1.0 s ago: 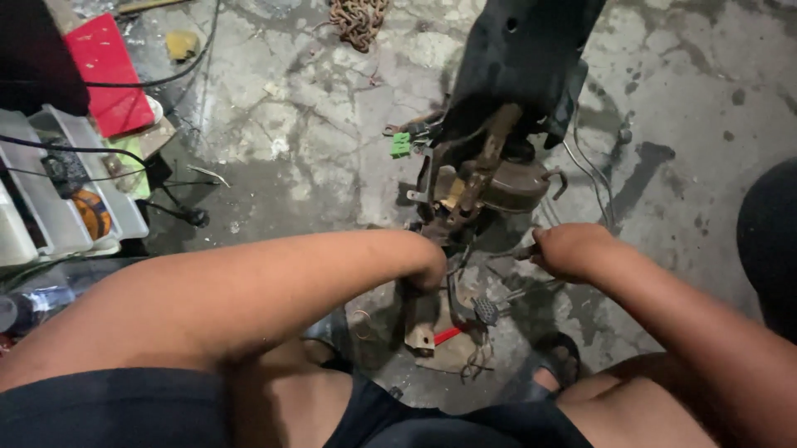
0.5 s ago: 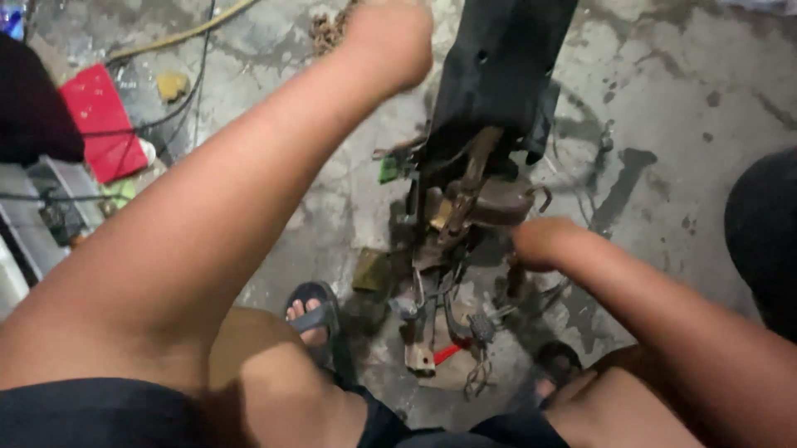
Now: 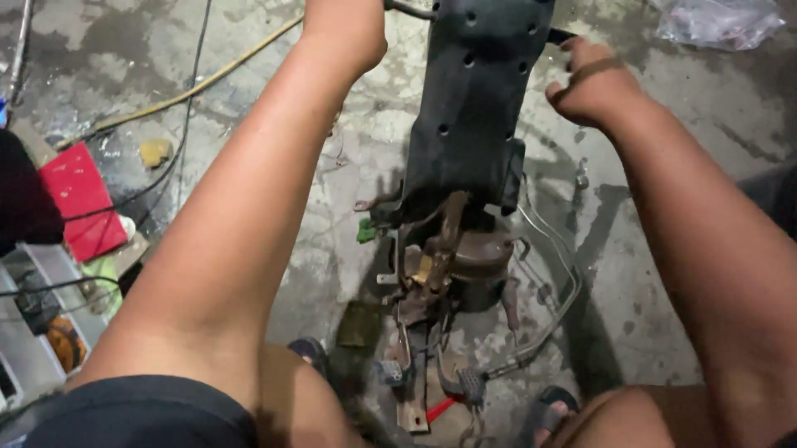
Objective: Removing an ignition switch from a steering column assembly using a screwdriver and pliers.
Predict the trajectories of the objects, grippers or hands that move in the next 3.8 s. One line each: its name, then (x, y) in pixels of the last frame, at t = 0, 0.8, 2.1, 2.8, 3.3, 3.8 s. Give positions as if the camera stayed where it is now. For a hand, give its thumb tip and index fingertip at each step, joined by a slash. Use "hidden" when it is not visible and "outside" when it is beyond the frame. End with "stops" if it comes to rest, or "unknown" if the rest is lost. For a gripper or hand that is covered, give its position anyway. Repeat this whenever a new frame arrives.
left hand: (383, 37)/(372, 26) (396, 22)/(385, 29) (391, 28)/(388, 27) (366, 235)/(347, 195) (350, 351)/(370, 306) (357, 365)/(373, 322)
right hand: (551, 83)/(566, 44) (530, 118)/(534, 131) (519, 117)/(530, 130) (495, 302)/(493, 291) (504, 404)/(503, 385) (506, 350)/(513, 328)

